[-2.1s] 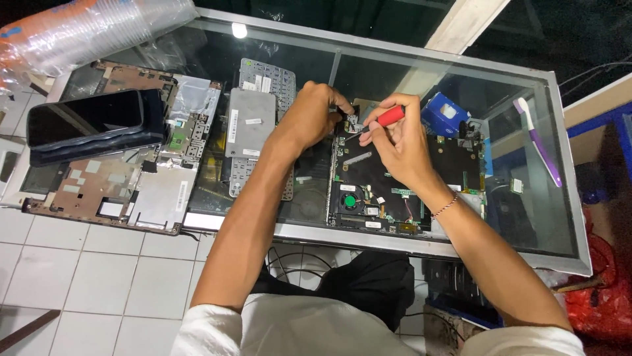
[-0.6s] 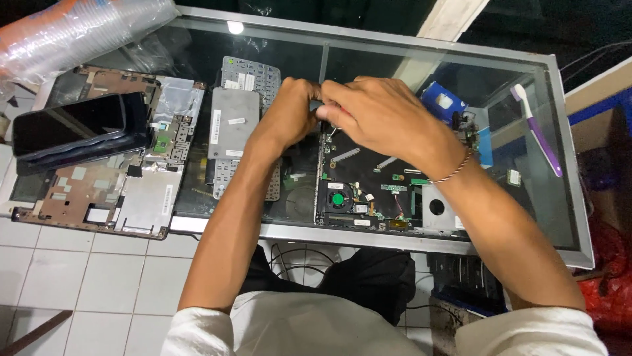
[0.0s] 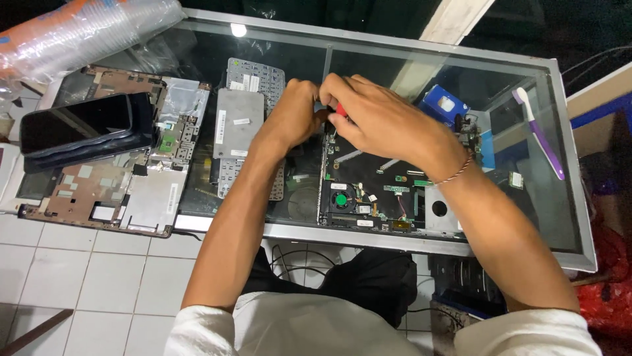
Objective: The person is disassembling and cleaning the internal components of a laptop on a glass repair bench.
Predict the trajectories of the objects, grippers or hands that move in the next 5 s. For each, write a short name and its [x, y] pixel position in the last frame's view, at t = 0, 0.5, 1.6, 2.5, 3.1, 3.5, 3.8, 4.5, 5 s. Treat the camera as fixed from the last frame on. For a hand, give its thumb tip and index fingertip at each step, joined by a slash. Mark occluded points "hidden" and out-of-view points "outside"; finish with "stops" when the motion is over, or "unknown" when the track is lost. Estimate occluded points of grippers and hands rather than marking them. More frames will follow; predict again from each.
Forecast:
red-handled screwdriver: [341, 111] [347, 107] [350, 108] [385, 98] [408, 88] [407, 97] [398, 107] [520, 110] [526, 172]
left hand: [318, 118]/[326, 115] [327, 115]/[339, 109] [328, 116]/[342, 108] [326, 112]/[345, 107] [358, 116]/[354, 117] [361, 100]/[365, 103] [364, 98]/[366, 109] [336, 111]/[345, 96] [332, 109]/[340, 103]
right hand: [336, 120]/[333, 109] [333, 121]/[341, 105] [336, 121]/[337, 101] [374, 101]/[377, 83] [399, 86]/[408, 69] [398, 103]/[391, 67] [367, 103]/[365, 99] [493, 116]/[495, 115] [504, 173]/[513, 181]

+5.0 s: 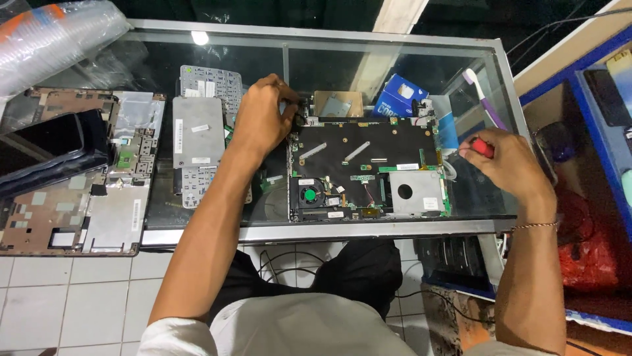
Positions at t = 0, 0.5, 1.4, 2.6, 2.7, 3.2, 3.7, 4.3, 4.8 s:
red-handled screwdriver: [480, 147] [500, 126] [327, 88] [295, 89] [295, 88] [294, 83] [298, 85] [302, 86] [304, 91]
left hand: [290, 107]/[297, 100] [284, 107]/[296, 100] [286, 107]/[289, 96] [285, 106]/[291, 99] [278, 108]/[291, 102] [282, 107]/[284, 113] [288, 107]/[293, 98] stops
right hand: [460, 151]/[470, 158] [486, 126]/[481, 120] [317, 95]/[318, 84] [301, 98]/[290, 91] [280, 109]/[298, 91] [270, 87]/[298, 84] [281, 87]/[282, 77] [298, 98]/[288, 73] [297, 104]/[291, 76]

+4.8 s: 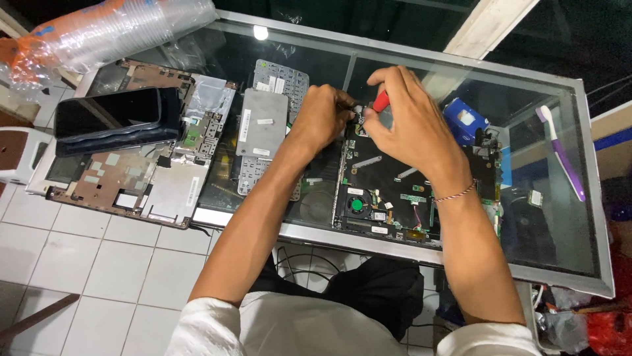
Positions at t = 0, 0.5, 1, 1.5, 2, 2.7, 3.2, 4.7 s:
red-handled screwdriver: [380, 103] [385, 100] [385, 96] [384, 94] [385, 94] [387, 95] [397, 90] [387, 104]
left hand: [348, 113]/[358, 105] [338, 115]/[354, 115] [345, 116]/[357, 115] [339, 115]/[356, 115] [341, 113]/[356, 115] [339, 115]/[355, 117] [343, 115]/[357, 119] [360, 95]/[362, 112]
right hand: [370, 115]/[371, 87] [364, 102]/[384, 90] [378, 102]/[375, 68] [383, 103]/[376, 74] [369, 96]/[374, 72] [378, 102]/[379, 80] [387, 91]/[392, 68] [367, 103]/[366, 96]

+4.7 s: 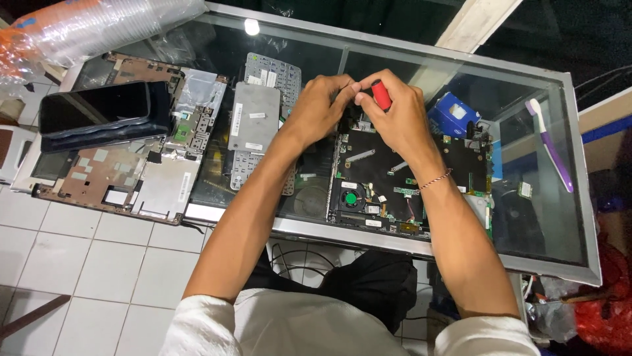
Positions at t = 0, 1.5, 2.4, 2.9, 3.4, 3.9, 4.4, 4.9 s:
red-handled screwdriver: [380, 96] [536, 169] [584, 170] [423, 209] [397, 217] [411, 187] [410, 178] [404, 189]
small cable with white connector: [377, 206] [377, 206] [377, 206] [377, 206] [377, 206] [384, 193] [383, 183] [385, 186]
left hand: [353, 87]/[356, 104] [338, 107]/[351, 105] [341, 109]/[352, 103] [338, 112]/[350, 108] [339, 107]/[351, 106] [339, 112]/[351, 103] [383, 180]/[381, 174] [384, 186]/[385, 180]
right hand: [360, 96]/[360, 88] [517, 175]/[515, 174] [565, 157]/[559, 160] [402, 207]/[398, 194] [392, 217]/[380, 209] [392, 185]/[390, 188] [396, 182]/[391, 178] [384, 195]/[386, 172]

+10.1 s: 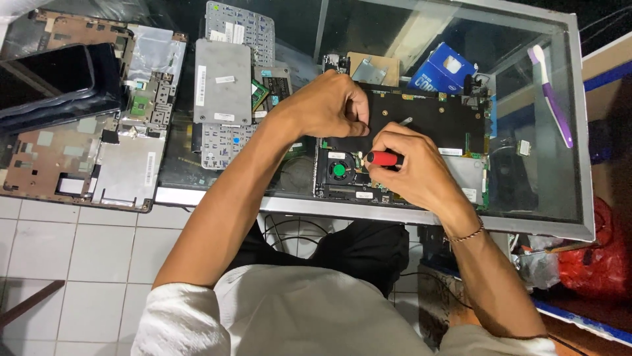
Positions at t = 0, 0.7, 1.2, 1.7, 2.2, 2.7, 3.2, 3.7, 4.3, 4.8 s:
red-handled screwdriver: [382, 159] [382, 158] [382, 160] [382, 160] [382, 160] [382, 159] [382, 162] [386, 156] [413, 82] [436, 86]
small cable with white connector: hidden hidden hidden hidden hidden hidden hidden hidden [391, 95] [406, 94]
left hand: [361, 132]/[365, 126] [363, 132]/[365, 125] [362, 132]/[365, 126] [361, 131]/[363, 127] [361, 130]/[363, 126] [361, 130]/[364, 127] [362, 132]/[365, 129] [361, 131]/[364, 128] [392, 113]/[396, 99] [404, 91]/[408, 80]
right hand: [374, 168]/[377, 166] [373, 166]/[370, 160] [373, 168]/[371, 160] [372, 167]/[366, 160] [372, 167]/[367, 161] [372, 167]/[370, 164] [373, 171]/[374, 167] [379, 165]/[375, 160] [398, 98]/[396, 90] [420, 100]/[416, 89]

